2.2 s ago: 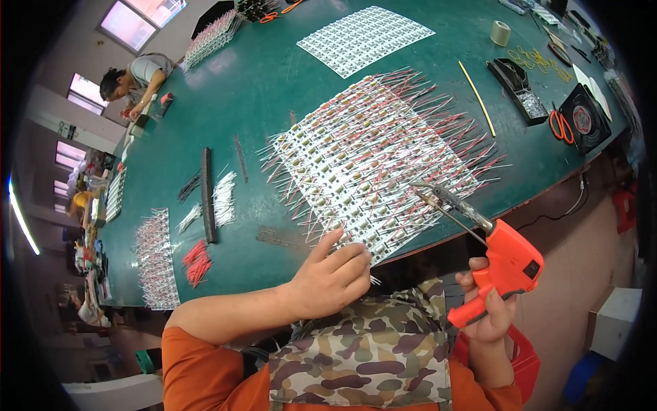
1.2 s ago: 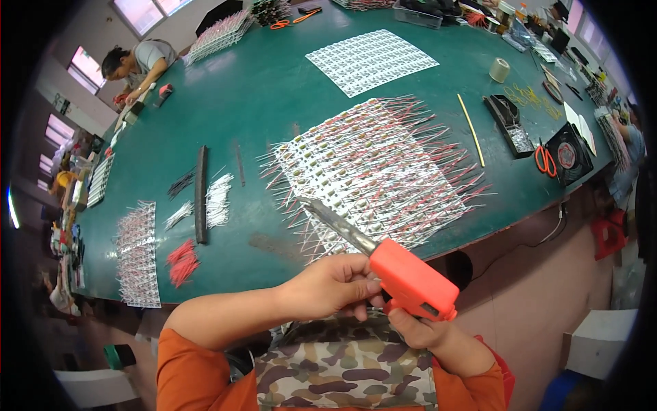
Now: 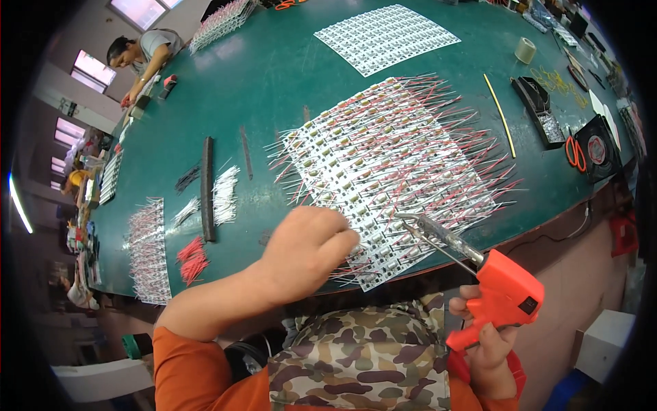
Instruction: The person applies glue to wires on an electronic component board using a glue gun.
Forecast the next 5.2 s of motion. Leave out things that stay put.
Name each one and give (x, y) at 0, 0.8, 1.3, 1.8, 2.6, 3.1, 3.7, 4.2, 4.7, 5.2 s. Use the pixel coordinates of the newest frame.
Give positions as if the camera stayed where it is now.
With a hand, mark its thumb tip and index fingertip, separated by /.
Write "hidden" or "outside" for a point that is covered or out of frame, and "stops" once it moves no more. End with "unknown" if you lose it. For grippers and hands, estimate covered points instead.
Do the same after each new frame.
orange soldering gun: (497, 277) (492, 287) (451, 307) (437, 309) (429, 311) (444, 311) (440, 316) (436, 316) (447, 318) (450, 322)
left hand: (341, 249)/(353, 236) (350, 272)/(361, 261) (347, 263)/(361, 249) (346, 265)/(360, 249) (347, 266)/(358, 249) (349, 265)/(353, 254) (349, 270)/(364, 255) stops
right hand: (487, 328)/(485, 276) (481, 333)/(479, 291) (439, 348)/(447, 314) (427, 350)/(446, 312) (427, 343)/(447, 308) (432, 349)/(456, 312) (430, 356)/(452, 318) (430, 354)/(450, 316) (436, 356)/(458, 316) (435, 362)/(454, 328)

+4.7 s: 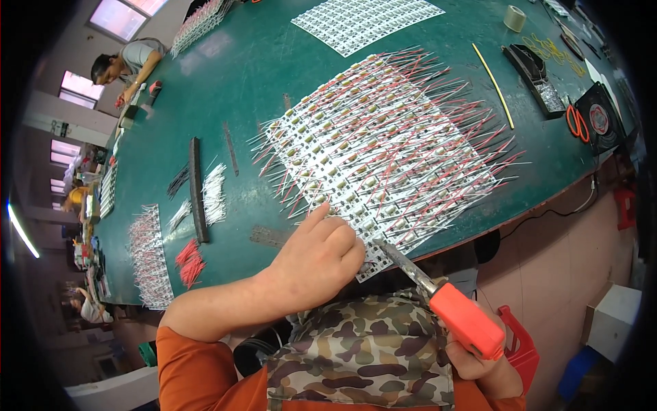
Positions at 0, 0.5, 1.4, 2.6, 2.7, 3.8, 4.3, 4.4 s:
orange soldering gun: (451, 305) (455, 309) (438, 312) (435, 314) (434, 314) (445, 314) (453, 314) (454, 316)
left hand: (348, 261)/(354, 248) (346, 263)/(356, 248) (347, 264)/(362, 250) (350, 263)/(354, 254) (350, 263)/(354, 254) (347, 263)/(354, 252) (350, 263)/(358, 253) (347, 268)/(364, 258)
right hand: (442, 345)/(462, 304) (441, 351)/(459, 315) (432, 347)/(455, 312) (432, 346)/(453, 311) (435, 346)/(452, 311) (435, 346)/(458, 313) (449, 345)/(452, 337) (446, 351)/(462, 324)

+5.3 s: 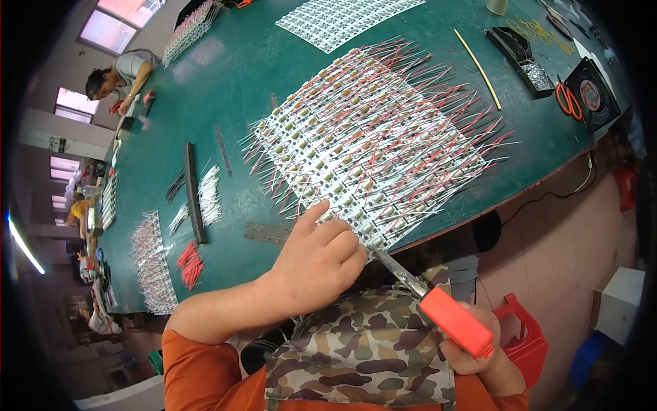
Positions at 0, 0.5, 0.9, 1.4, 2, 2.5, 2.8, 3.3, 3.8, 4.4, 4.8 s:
orange soldering gun: (439, 307) (448, 309) (451, 310) (448, 312) (441, 313) (439, 314) (440, 313) (486, 307) (487, 302) (488, 297) (491, 285)
left hand: (348, 261)/(359, 251) (349, 262)/(359, 251) (347, 261)/(361, 250) (348, 262)/(362, 253) (353, 264)/(357, 255) (352, 263)/(354, 258) (351, 261)/(360, 254) (350, 261)/(359, 253) (343, 263)/(351, 254) (342, 291)/(344, 284) (277, 275)/(281, 269)
right hand: (437, 345)/(453, 308) (440, 345)/(457, 309) (440, 347)/(461, 311) (439, 347)/(459, 311) (440, 346)/(458, 312) (442, 348)/(452, 317) (439, 344)/(456, 311) (465, 338)/(465, 321) (467, 335)/(468, 325) (467, 331)/(467, 321) (474, 328)/(473, 302)

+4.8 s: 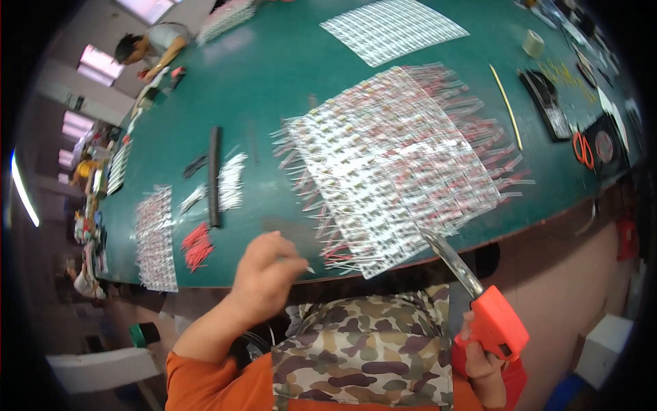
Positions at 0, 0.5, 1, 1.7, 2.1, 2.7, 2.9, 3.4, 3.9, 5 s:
orange soldering gun: (491, 308) (502, 274) (610, 226) (574, 142) stops
thin wooden stick: (508, 106) (508, 106) (508, 106) (508, 106) (511, 106) (550, 173) (573, 194) (457, 290) (451, 289) (448, 278)
small bunch of white wires: (309, 269) (234, 175) hidden hidden hidden hidden hidden hidden hidden hidden
left hand: (293, 269)/(300, 264) (234, 181)/(235, 177) (243, 184)/(242, 180) (267, 195)/(266, 190) (270, 196)/(268, 191) (279, 203)/(278, 196) (319, 206)/(322, 197) (348, 207)/(351, 195) stops
right hand: (468, 347)/(470, 323) (488, 314)/(499, 281) (605, 242)/(598, 222) (582, 158)/(575, 166) (526, 136)/(530, 129) (545, 176)/(547, 179) (537, 212)/(539, 208) (463, 337)/(466, 326) (461, 337)/(461, 328) (460, 329)/(456, 321)

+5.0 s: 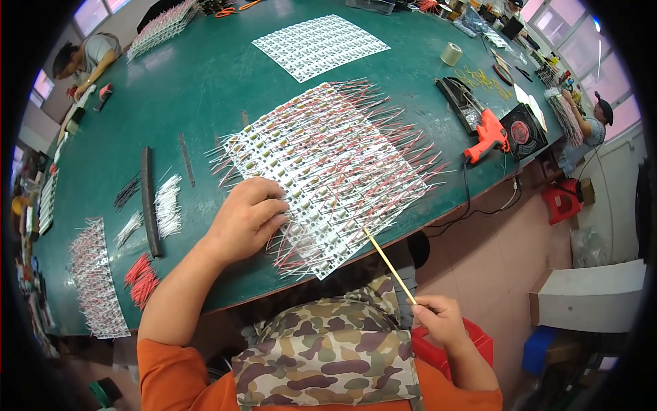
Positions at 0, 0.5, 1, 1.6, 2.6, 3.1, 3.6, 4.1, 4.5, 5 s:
thin wooden stick: (390, 266) (388, 261) (376, 246) (361, 218) (343, 195) (341, 189) (342, 190) (343, 191) (342, 190) (330, 194)
left hand: (282, 220)/(284, 208) (282, 220)/(284, 209) (283, 222)/(283, 210) (284, 223)/(288, 210) (290, 225)/(293, 210) (290, 226)/(291, 212) (290, 226)/(289, 213) (291, 226)/(289, 213) (290, 226)/(289, 213) (281, 206)/(281, 198)
right hand: (415, 308)/(409, 302) (414, 304)/(406, 299) (407, 287)/(397, 283) (390, 257)/(384, 249) (380, 240)/(382, 239) (380, 235)/(379, 234) (382, 238)/(378, 231) (385, 238)/(377, 228) (385, 237)/(376, 225) (372, 239)/(367, 228)

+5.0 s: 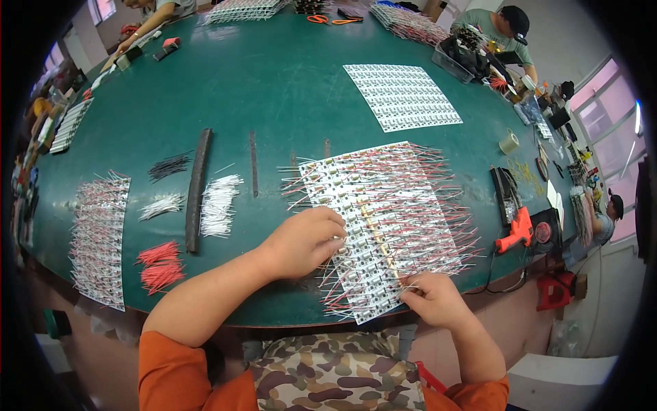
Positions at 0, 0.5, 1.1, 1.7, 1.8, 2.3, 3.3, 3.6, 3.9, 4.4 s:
thin wooden stick: (382, 246) (370, 243) (326, 283) (396, 276) (395, 273) (388, 266) (394, 265) (392, 246) (385, 227) (376, 210)
left hand: (341, 246)/(342, 238) (333, 211)/(334, 214) (309, 186)/(308, 197) (368, 296)/(374, 286) (367, 299)/(376, 289) (378, 308)/(371, 294) (362, 298)/(367, 271) (349, 259)/(345, 201) (351, 266)/(347, 207) (353, 269)/(350, 211)
right hand: (404, 296)/(402, 284) (387, 302)/(384, 282) (373, 342)/(367, 317) (408, 325)/(409, 307) (407, 322)/(409, 304) (404, 316)/(406, 301) (409, 315)/(410, 299) (413, 297)/(412, 281) (408, 275)/(405, 261) (398, 256)/(394, 240)

